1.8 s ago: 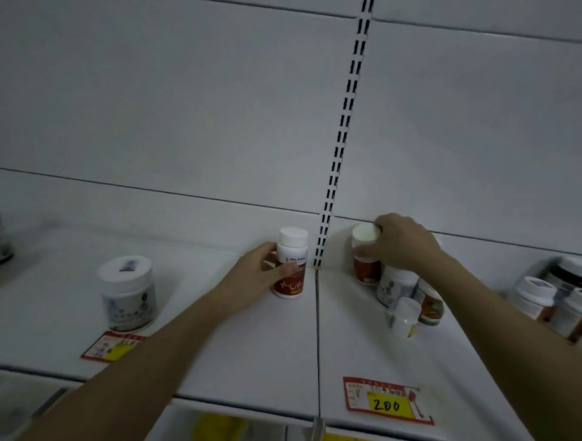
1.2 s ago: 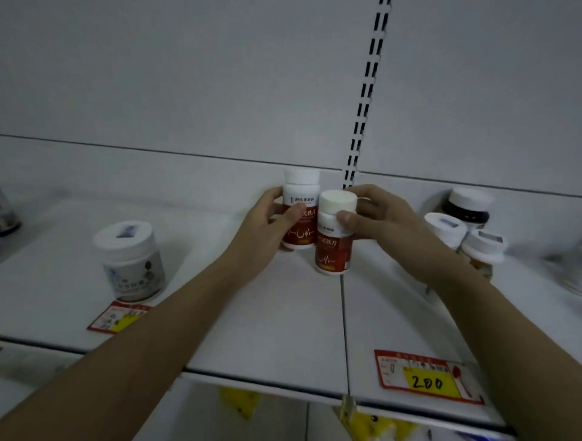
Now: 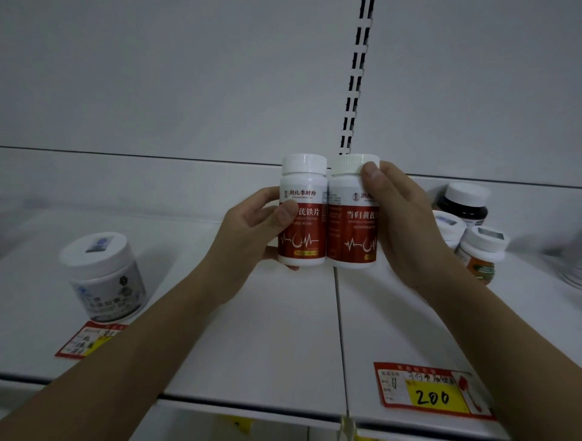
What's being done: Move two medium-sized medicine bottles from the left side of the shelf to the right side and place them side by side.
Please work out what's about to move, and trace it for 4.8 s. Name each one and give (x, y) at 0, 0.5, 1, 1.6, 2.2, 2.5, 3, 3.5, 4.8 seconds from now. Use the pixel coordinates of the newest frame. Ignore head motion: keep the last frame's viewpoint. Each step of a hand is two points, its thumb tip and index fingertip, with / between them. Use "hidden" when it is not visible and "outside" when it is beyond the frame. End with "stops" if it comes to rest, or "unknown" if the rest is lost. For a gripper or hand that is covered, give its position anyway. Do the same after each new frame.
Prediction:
red-label bottle with white cap: (303, 210) (301, 209) (298, 213) (349, 251) (403, 304) (402, 303) (404, 304) (398, 301) (398, 301)
red-label bottle with cream cap: (353, 211) (348, 214) (374, 210) (487, 285) (473, 322) (475, 323) (475, 325) (459, 312) (459, 312)
wide white jar with pale label: (448, 233) (448, 233) (448, 233) (448, 233) (448, 233) (448, 233) (448, 233) (448, 233) (427, 220)
white bottle with orange-green label: (480, 255) (480, 255) (480, 255) (480, 255) (480, 255) (480, 255) (480, 255) (480, 255) (508, 256)
left hand: (291, 206)/(298, 192) (296, 204)/(296, 187) (296, 218)/(299, 197) (352, 262)/(349, 230) (410, 321)/(405, 279) (414, 344)/(403, 280) (410, 345)/(400, 278) (359, 260)/(373, 257) (438, 213)/(425, 199)
right hand: (365, 171)/(345, 171) (360, 175)/(345, 173) (392, 173)/(391, 162) (533, 247)/(505, 209) (507, 307)/(488, 263) (523, 316)/(496, 259) (519, 308)/(493, 267) (580, 290)/(516, 288) (514, 232)/(506, 226)

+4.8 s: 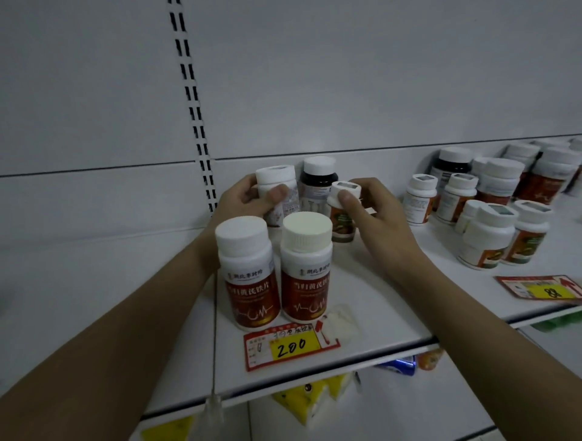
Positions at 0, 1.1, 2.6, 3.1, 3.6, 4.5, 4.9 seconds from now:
left hand: (286, 186)/(279, 177) (271, 172)/(278, 179) (276, 180)/(282, 180) (276, 178)/(283, 181) (278, 178)/(284, 183) stops

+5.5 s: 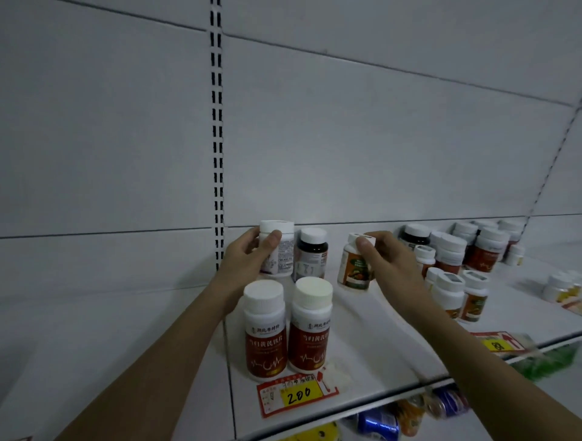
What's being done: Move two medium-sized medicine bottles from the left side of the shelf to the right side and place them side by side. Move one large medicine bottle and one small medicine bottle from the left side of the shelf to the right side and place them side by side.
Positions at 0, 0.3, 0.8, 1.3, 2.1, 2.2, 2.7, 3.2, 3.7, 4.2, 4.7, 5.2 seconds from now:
wide white jar with pale label: (276, 247) (284, 215) (427, 223) (431, 249) (28, 256) (7, 287) (17, 369) stops
white bottle with orange-green label: (356, 262) (437, 222) (496, 222) (496, 289) hidden hidden hidden (493, 298) (493, 298) (493, 298) (493, 298) hidden
dark bottle with pink label: (311, 255) (311, 255) (311, 255) (311, 255) (311, 255) (311, 255) (311, 255) (311, 255) (311, 255) (316, 260) (338, 215) outside
white bottle with orange-green label: (423, 259) (423, 259) (423, 259) (423, 259) (423, 259) (423, 259) (423, 259) (423, 259) (423, 259) (399, 265) (389, 224) (154, 282)
left hand: (276, 233)/(278, 227) (284, 201)/(282, 196) (448, 213)/(418, 203) (442, 242)/(427, 228) (26, 252)/(18, 215) outside (21, 377)/(35, 321) (112, 267)/(121, 231) (339, 228)/(330, 211) (330, 242)/(317, 226) (345, 186)/(332, 176) outside
right hand: (362, 238)/(359, 239) (435, 193)/(425, 200) (481, 203)/(483, 204) (474, 275)/(468, 268) (76, 333)/(93, 312) (61, 361)/(92, 317) (96, 359)/(115, 332) (117, 317)/(111, 298) (410, 221)/(406, 223) (395, 252)/(385, 242) (384, 207)/(374, 197) (130, 203)/(131, 191)

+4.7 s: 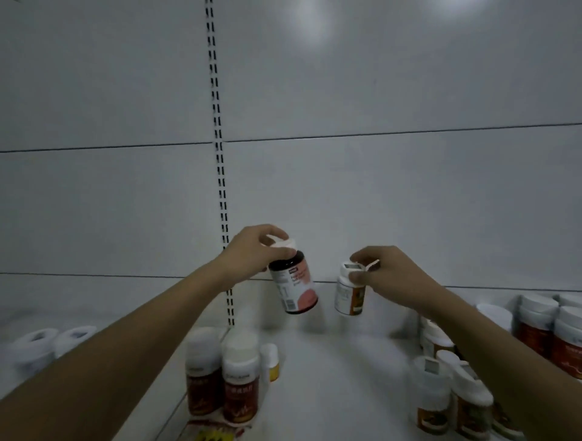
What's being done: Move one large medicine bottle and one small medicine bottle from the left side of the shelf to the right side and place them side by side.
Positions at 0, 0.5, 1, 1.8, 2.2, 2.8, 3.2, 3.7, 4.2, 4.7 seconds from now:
dark bottle with pink label: (292, 276) outside outside outside outside outside stops
white bottle with orange-green label: (350, 289) (60, 309) outside (9, 315) (37, 313) (45, 313) (7, 289) outside (72, 272) (105, 283)
wide white jar with pale label: outside outside outside outside outside outside outside outside (105, 300) (117, 350)
left hand: (293, 250)/(289, 240) outside outside outside outside/(1, 262) outside outside outside/(3, 266) (107, 298)/(127, 277) (114, 349)/(148, 332)
right hand: (351, 271)/(349, 259) (56, 271)/(71, 263) outside (10, 299)/(27, 293) (45, 297)/(61, 295) (58, 295)/(71, 298) (24, 275)/(37, 270) (24, 226)/(43, 221) (102, 248)/(114, 243) (133, 260)/(148, 257)

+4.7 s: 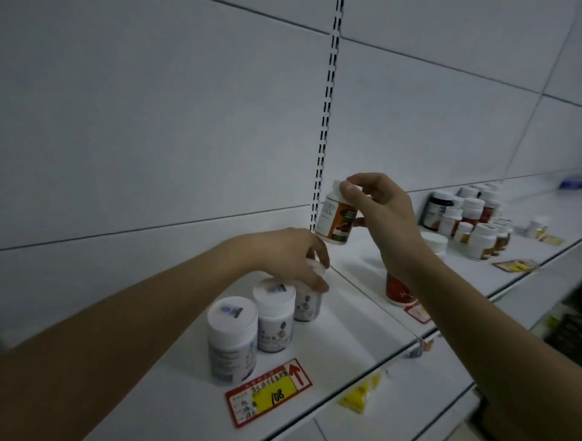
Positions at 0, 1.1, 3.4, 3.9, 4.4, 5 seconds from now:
white bottle with orange-green label: (337, 213) (567, 227) hidden (512, 230) stops
tiny white bottle with yellow label: hidden (406, 256) (406, 256) (407, 255) (424, 233) outside
left hand: (331, 284)/(330, 262) (501, 249)/(485, 245) (454, 254)/(431, 247) unknown
right hand: (347, 182)/(348, 179) (578, 205)/(579, 202) (549, 205)/(551, 201) (417, 254)/(396, 240) (430, 232)/(421, 221) outside

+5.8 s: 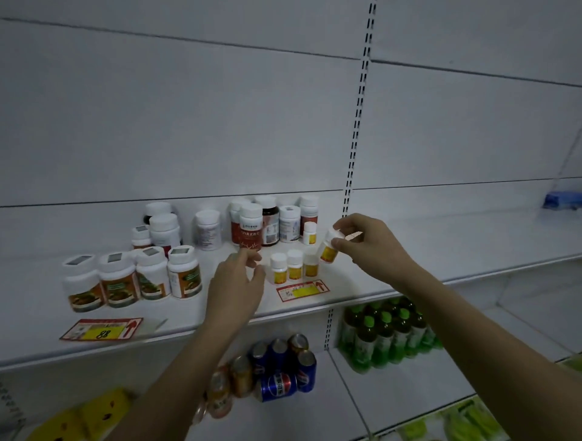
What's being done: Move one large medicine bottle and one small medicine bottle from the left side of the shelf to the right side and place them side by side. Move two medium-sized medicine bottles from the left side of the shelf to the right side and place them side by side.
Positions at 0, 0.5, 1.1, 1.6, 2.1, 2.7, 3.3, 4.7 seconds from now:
tiny white bottle with yellow label: (331, 245) (328, 258) (330, 258) (328, 260) (328, 260) hidden hidden hidden
white bottle with orange-green label: (142, 238) (142, 238) (142, 238) (142, 238) (142, 238) (142, 238) (138, 216) outside
red-label bottle with white cap: (166, 235) (166, 235) (166, 235) (166, 235) (166, 235) (166, 236) (175, 216) (19, 212)
left hand: (257, 263)/(259, 256) (259, 274)/(251, 263) (251, 277)/(247, 272) (233, 276)/(233, 270) outside/(24, 272) (142, 238)/(136, 224) (143, 208)/(139, 207) outside
right hand: (333, 237)/(333, 227) (326, 254)/(320, 246) (322, 262)/(324, 241) (326, 216)/(326, 216) (170, 214)/(164, 219) (154, 219)/(167, 209) (168, 196)/(172, 191) outside

